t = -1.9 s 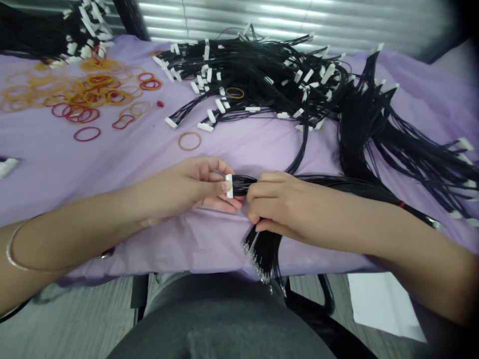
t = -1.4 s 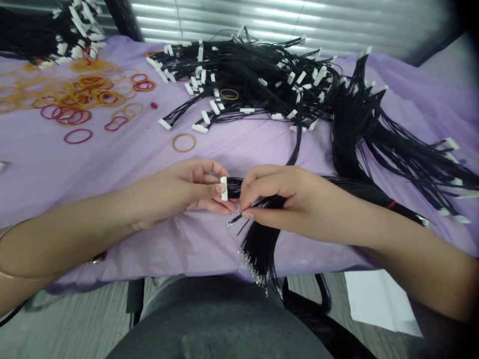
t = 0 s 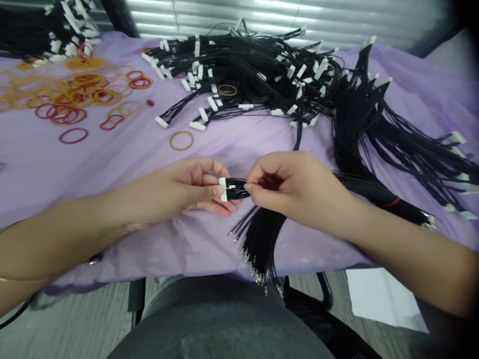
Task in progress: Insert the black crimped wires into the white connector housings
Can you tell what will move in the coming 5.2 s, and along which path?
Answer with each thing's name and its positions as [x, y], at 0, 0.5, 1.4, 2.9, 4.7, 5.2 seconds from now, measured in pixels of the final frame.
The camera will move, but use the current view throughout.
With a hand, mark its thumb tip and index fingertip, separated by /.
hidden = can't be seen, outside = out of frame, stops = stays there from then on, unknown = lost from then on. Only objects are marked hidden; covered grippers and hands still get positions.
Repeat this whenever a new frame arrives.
black wire harness with white connectors: [296, 150] [296, 150] [293, 151] [295, 153] [290, 171] [300, 135]
left hand: [231, 192]/[230, 187] [231, 193]/[229, 187] [233, 196]/[229, 188] [230, 194]/[229, 185] [241, 273]/[270, 215] unknown
right hand: [250, 191]/[255, 198] [251, 193]/[255, 200] [245, 192]/[251, 200] [247, 192]/[248, 197] [287, 182]/[272, 158] [327, 115]/[325, 119]

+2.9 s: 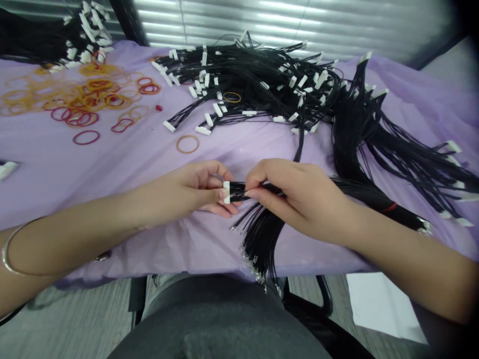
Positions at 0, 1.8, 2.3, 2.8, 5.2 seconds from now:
black wire harness with white connectors: [296, 159] [291, 175] [302, 141] outside hidden
left hand: [234, 196]/[234, 187] [243, 272]/[272, 216] unknown
right hand: [251, 193]/[251, 199] [288, 185]/[275, 163] [327, 123]/[325, 127] outside [472, 38]/[425, 17]

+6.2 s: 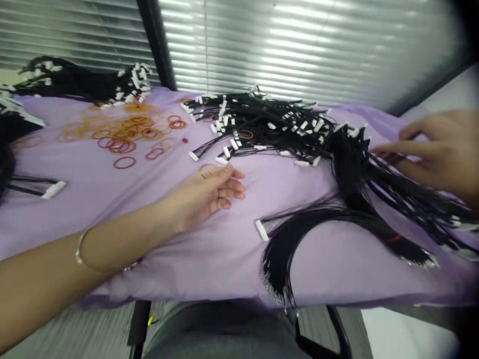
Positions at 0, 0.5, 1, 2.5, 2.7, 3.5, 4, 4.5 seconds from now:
black wire harness with white connectors: [318, 202] [295, 176] [296, 186] [315, 209] [314, 202] [319, 202] [320, 201] [320, 198]
small bunch of black crimped wires: hidden hidden hidden [267, 241] [264, 235] [263, 213] stops
left hand: [234, 171]/[237, 183] [250, 206]/[249, 212] [253, 205]/[250, 210] [251, 211]/[253, 216] [255, 218]/[255, 219] [256, 218]/[256, 223] [256, 221]/[258, 225] [257, 222]/[259, 227]
right hand: [377, 158]/[373, 154] [289, 185]/[285, 174] [305, 185]/[288, 176] [277, 238]/[273, 242] [271, 231]/[271, 238] [270, 215]/[275, 223] [271, 214]/[280, 224] [270, 217]/[276, 224]

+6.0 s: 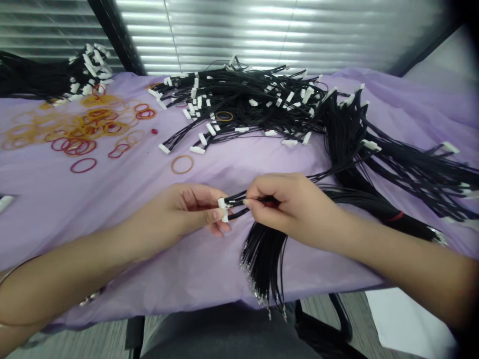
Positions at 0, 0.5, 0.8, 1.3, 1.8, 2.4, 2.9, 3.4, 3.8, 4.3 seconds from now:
black wire harness with white connectors: [308, 178] [307, 181] [302, 179] [298, 182] [301, 179] [294, 185] [295, 180] [292, 182] [293, 182] [295, 179]
small bunch of black crimped wires: [242, 202] [239, 205] [234, 205] [232, 206] [231, 207] [248, 183] [236, 208] [232, 210] hidden hidden
small bunch of black crimped wires: hidden hidden hidden hidden hidden hidden hidden hidden [251, 242] [238, 222]
right hand: [249, 206]/[255, 213] [243, 209]/[250, 215] [239, 208]/[245, 215] [237, 208]/[240, 217] [235, 210]/[238, 219] [253, 195]/[245, 197] [245, 206]/[245, 211] [238, 209]/[238, 211] [255, 229]/[257, 233] [249, 221]/[242, 224]

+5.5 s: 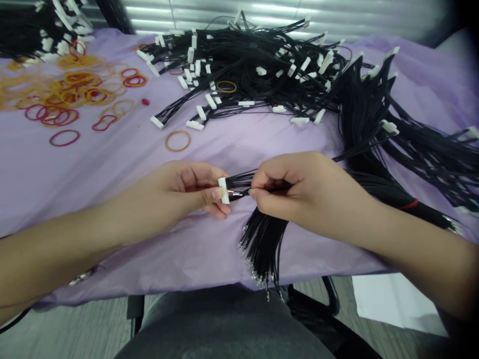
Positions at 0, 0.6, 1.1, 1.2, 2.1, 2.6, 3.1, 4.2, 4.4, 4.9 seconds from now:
black wire harness with white connectors: [311, 164] [314, 164] [313, 163] [306, 164] [315, 163] [319, 160] [319, 160] [315, 155] [315, 158] [318, 162]
small bunch of black crimped wires: [246, 192] [238, 191] [234, 190] [249, 183] [243, 185] [239, 186] [240, 186] hidden hidden hidden
left hand: [233, 196]/[236, 205] [232, 196]/[241, 200] [234, 195]/[239, 201] [232, 190]/[233, 197] [230, 191]/[235, 195] [228, 189]/[233, 192] [232, 189]/[235, 193] [230, 184]/[232, 175] [232, 186]/[234, 180] [237, 196]/[235, 187]
right hand: [256, 196]/[261, 204] [244, 193]/[249, 203] [244, 190]/[246, 195] [256, 190]/[253, 189] [256, 188]/[256, 195] [254, 185]/[253, 192] [252, 188]/[252, 195] [263, 215]/[268, 218] [266, 217]/[270, 221] [263, 214]/[259, 218]

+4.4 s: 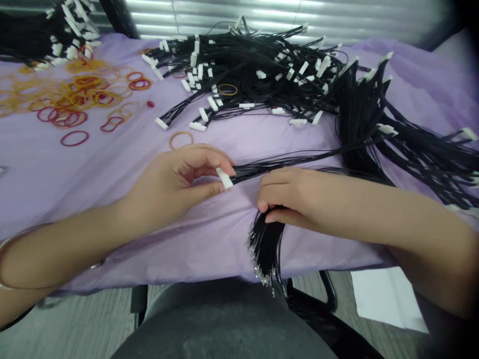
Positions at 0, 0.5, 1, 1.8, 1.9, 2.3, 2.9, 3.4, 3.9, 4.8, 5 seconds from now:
small bunch of black crimped wires: [261, 218] [251, 214] [255, 189] [249, 186] [248, 185] [248, 185] [245, 183] [243, 186] [243, 186] [241, 190] [239, 191]
left hand: [233, 183]/[235, 177] [237, 193]/[235, 184] [234, 194]/[237, 193] [235, 197]/[238, 193] [234, 197]/[238, 194] [234, 195]/[238, 193] [235, 197]/[240, 196] [234, 197]/[238, 194] [235, 197]/[240, 196] [239, 201]/[251, 203] [239, 202]/[253, 205]
right hand: [265, 213]/[268, 218] [262, 210]/[259, 213] [263, 195]/[269, 204] [255, 189]/[261, 199] [255, 188]/[260, 199] [254, 188]/[261, 201] [253, 186]/[257, 194] [252, 189]/[256, 200] [250, 188]/[255, 199] [249, 196]/[251, 205] [247, 196]/[248, 204]

